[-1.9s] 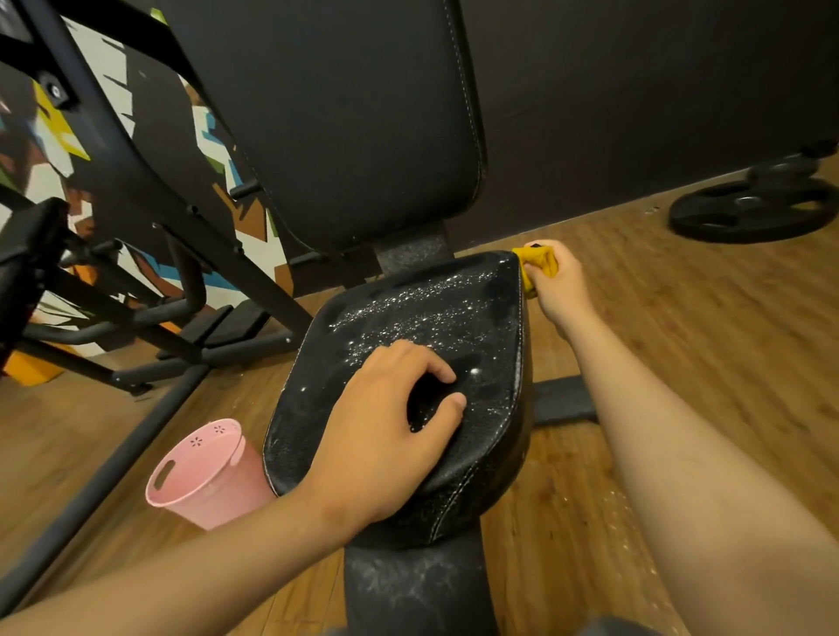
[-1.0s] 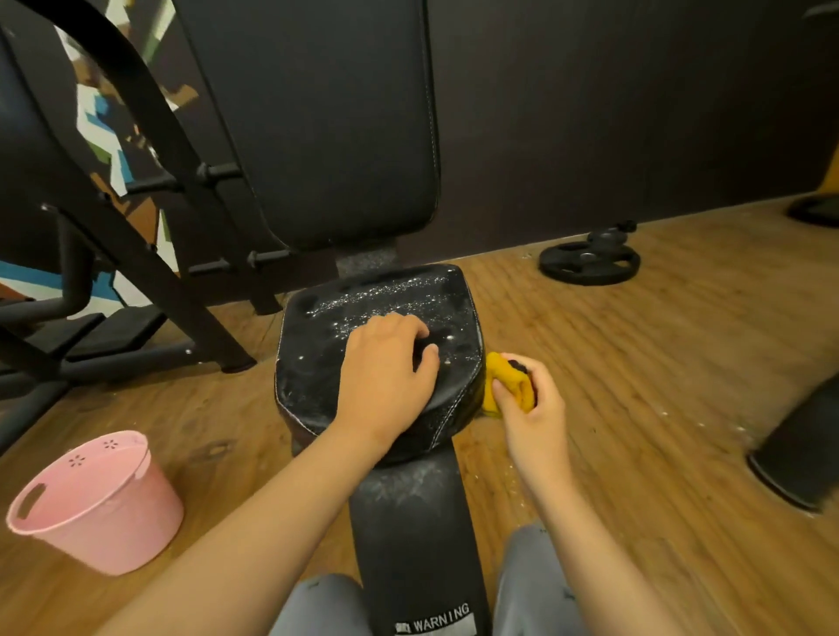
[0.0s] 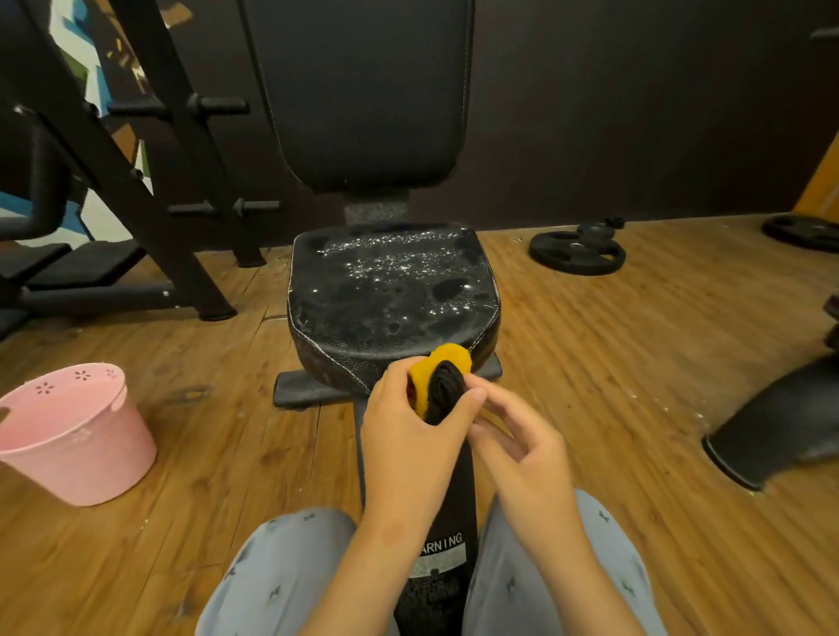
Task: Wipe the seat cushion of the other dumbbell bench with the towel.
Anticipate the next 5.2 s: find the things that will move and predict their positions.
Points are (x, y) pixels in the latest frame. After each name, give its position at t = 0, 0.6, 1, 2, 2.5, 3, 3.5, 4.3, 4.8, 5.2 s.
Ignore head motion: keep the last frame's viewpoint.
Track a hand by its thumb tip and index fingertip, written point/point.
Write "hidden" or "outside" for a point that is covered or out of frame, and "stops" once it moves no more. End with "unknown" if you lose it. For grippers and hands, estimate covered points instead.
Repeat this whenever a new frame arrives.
yellow and black towel: (440, 380) (472, 350) (429, 367) (361, 378) (373, 411) (313, 374) (281, 368) (296, 373) (282, 358) (274, 302)
left hand: (483, 386)/(450, 365) (490, 347)/(472, 342) (447, 364)/(430, 352) (369, 367)/(353, 375) (393, 400)/(373, 393) (331, 363)/(312, 360) (298, 352)/(280, 353) (296, 353)/(295, 351) (284, 338)/(286, 333) (278, 287)/(275, 289)
right hand: (468, 425)/(461, 378) (501, 334)/(484, 313) (479, 340)/(478, 311) (471, 332)/(476, 311) (430, 299)/(416, 303) (432, 303)/(418, 306) (431, 304)/(419, 302) (418, 305)/(409, 315) (302, 301)/(302, 296) (300, 300)/(302, 304)

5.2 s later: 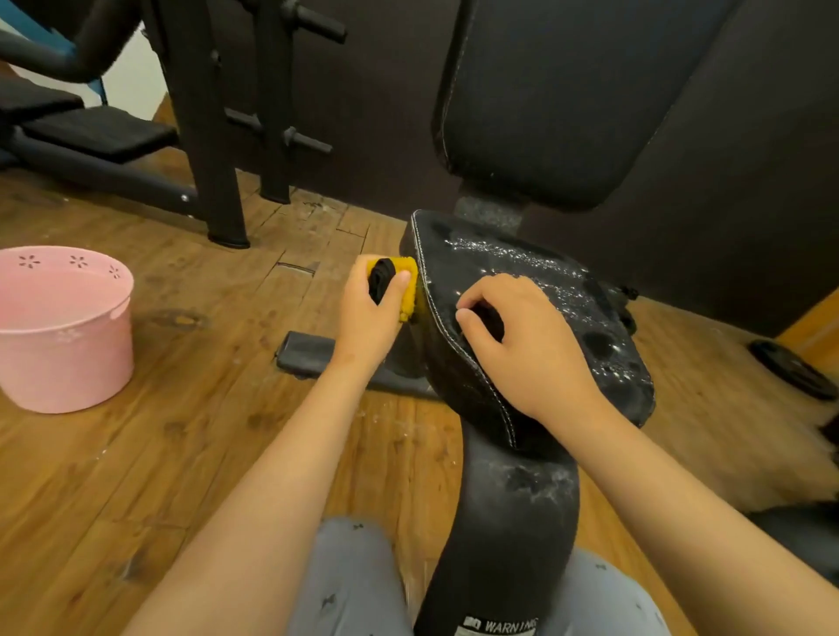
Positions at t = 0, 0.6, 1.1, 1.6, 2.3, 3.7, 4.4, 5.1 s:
yellow and black towel: (393, 285) (397, 287) (461, 406) (395, 304) (386, 255) (442, 345) (571, 244) (435, 187)
left hand: (406, 270)/(400, 270) (412, 287)/(404, 270) (490, 408)/(480, 381) (415, 299)/(409, 290) (402, 256)/(402, 245) (464, 344)/(468, 321) (541, 272)/(574, 234) (421, 276)/(424, 258)
right hand: (463, 307)/(458, 310) (464, 306)/(459, 310) (476, 306)/(459, 313) (474, 307)/(459, 296) (470, 301)/(463, 288) (515, 297)/(500, 267) (554, 224)/(545, 233) (431, 198)/(426, 171)

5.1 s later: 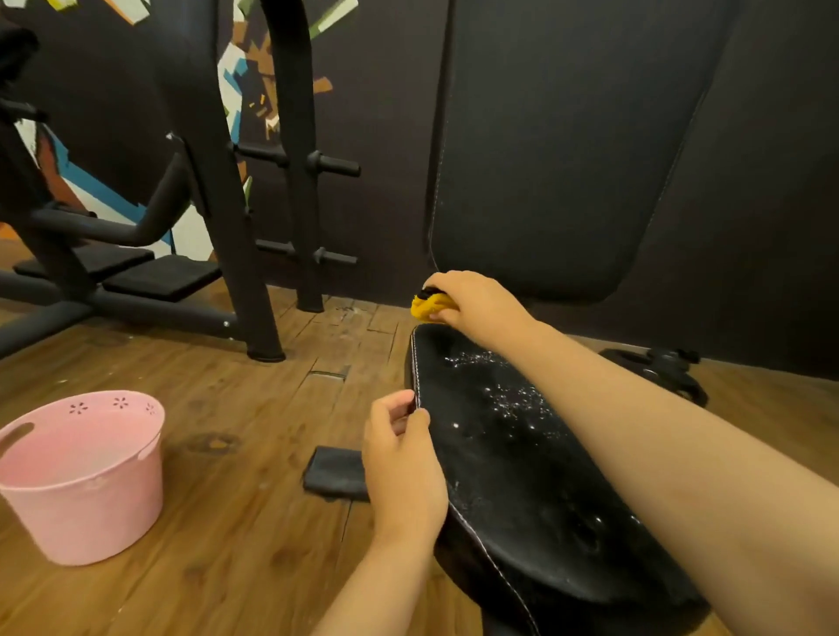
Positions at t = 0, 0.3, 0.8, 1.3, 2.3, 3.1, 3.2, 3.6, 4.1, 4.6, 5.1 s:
yellow and black towel: (431, 304) (421, 312) (425, 314) (462, 318) (544, 334) (587, 337) (587, 337) (612, 351) (661, 406) (613, 372) (589, 358)
left hand: (417, 407)/(419, 387) (419, 408)/(421, 389) (431, 406)/(421, 387) (436, 408)/(420, 388) (436, 407)/(422, 391) (436, 409)/(422, 393) (436, 410)/(422, 394) (431, 411)/(421, 393) (478, 473)/(424, 429) (481, 504)/(421, 432) (479, 504)/(421, 431)
right hand: (428, 316)/(421, 290) (417, 322)/(411, 308) (427, 323)/(416, 309) (460, 324)/(450, 309) (539, 344)/(529, 330) (587, 342)/(574, 324) (587, 342)/(575, 326) (607, 356)/(593, 339) (653, 423)/(634, 397) (607, 377)/(594, 363) (585, 361)/(576, 348)

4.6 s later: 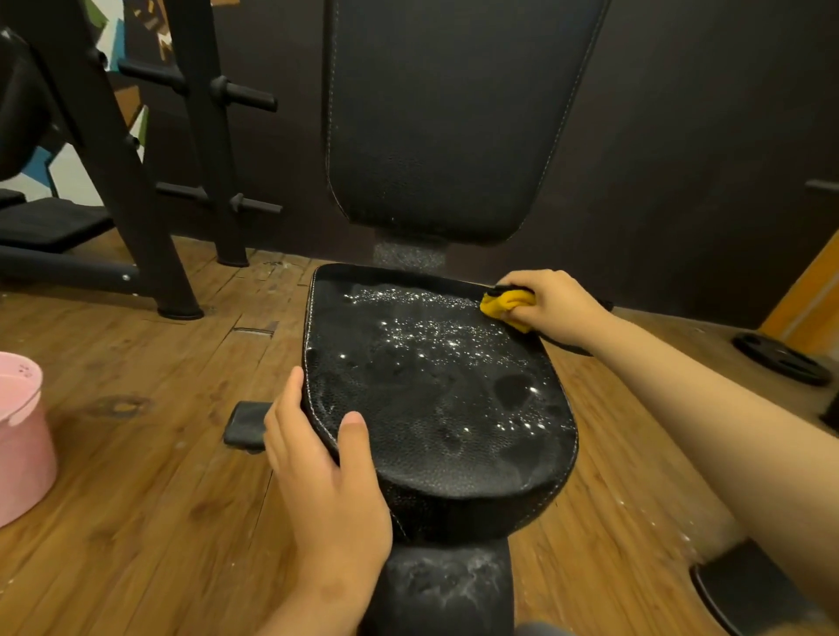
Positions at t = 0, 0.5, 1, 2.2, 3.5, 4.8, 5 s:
yellow and black towel: (507, 304) (488, 294) (468, 285) (393, 297) (330, 266) (381, 334) (446, 301)
right hand: (502, 309)/(491, 297) (484, 296)/(478, 284) (463, 290)/(460, 279) (383, 304)/(378, 290) (319, 274)/(314, 256) (370, 348)/(361, 329) (437, 309)/(437, 294)

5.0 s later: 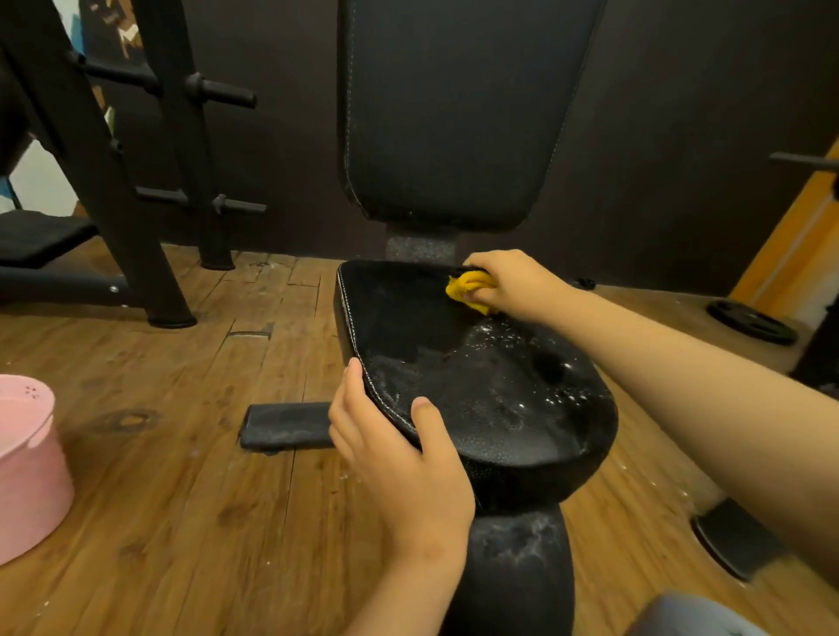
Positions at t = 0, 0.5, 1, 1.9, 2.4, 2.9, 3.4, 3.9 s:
yellow and black towel: (471, 288) (501, 311) (523, 323) (606, 374) (599, 399) (554, 401) (541, 397) (495, 359)
left hand: (423, 401)/(358, 351) (416, 400)/(359, 355) (405, 393)/(360, 355) (414, 400)/(360, 354) (412, 402)/(356, 357) (406, 394)/(355, 351) (410, 391)/(357, 348) (415, 392)/(360, 350)
right hand: (463, 297)/(460, 282) (493, 321)/(485, 303) (515, 335)/(505, 317) (594, 390)/(573, 363) (578, 412)/(568, 378) (528, 412)/(526, 388) (517, 413)/(509, 392) (467, 375)/(469, 358)

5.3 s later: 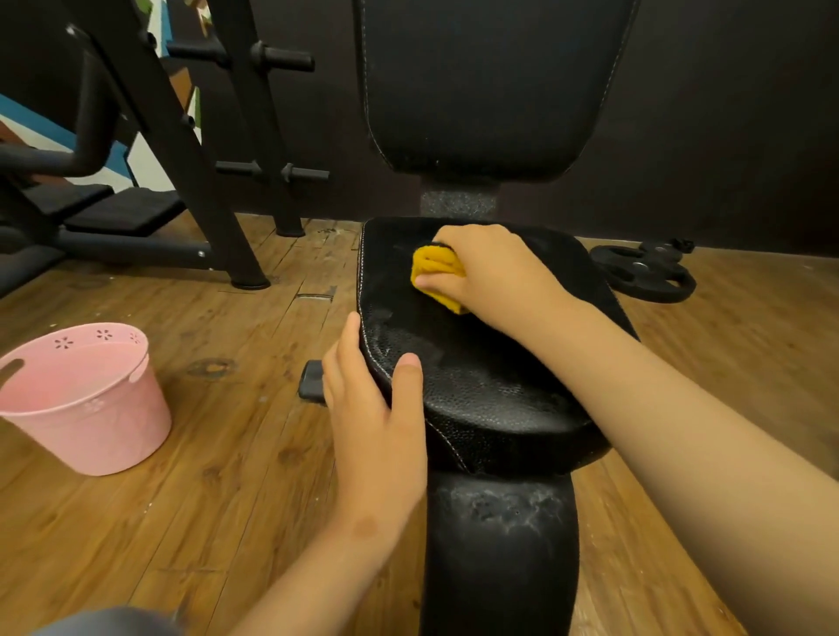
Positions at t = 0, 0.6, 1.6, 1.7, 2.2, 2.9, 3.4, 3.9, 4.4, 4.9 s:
yellow and black towel: (438, 274) (379, 302) (585, 358) (487, 369) (666, 385) (606, 294) (544, 221) (481, 224) (379, 260) (423, 389)
left hand: (406, 348)/(357, 302) (383, 389)/(358, 334) (409, 372)/(406, 329) (412, 373)/(401, 327) (409, 377)/(402, 327) (366, 274)/(367, 247) (353, 287)/(363, 251) (349, 290)/(358, 253) (345, 305)/(358, 275) (330, 335)/(353, 314)
right hand: (412, 282)/(426, 257) (345, 312)/(364, 301) (547, 346)/(598, 343) (463, 354)/(507, 350) (623, 372)/(657, 358) (574, 301)/(576, 274) (528, 223)/(539, 205) (463, 222)/(476, 204) (353, 268)/(359, 247) (386, 410)/(371, 375)

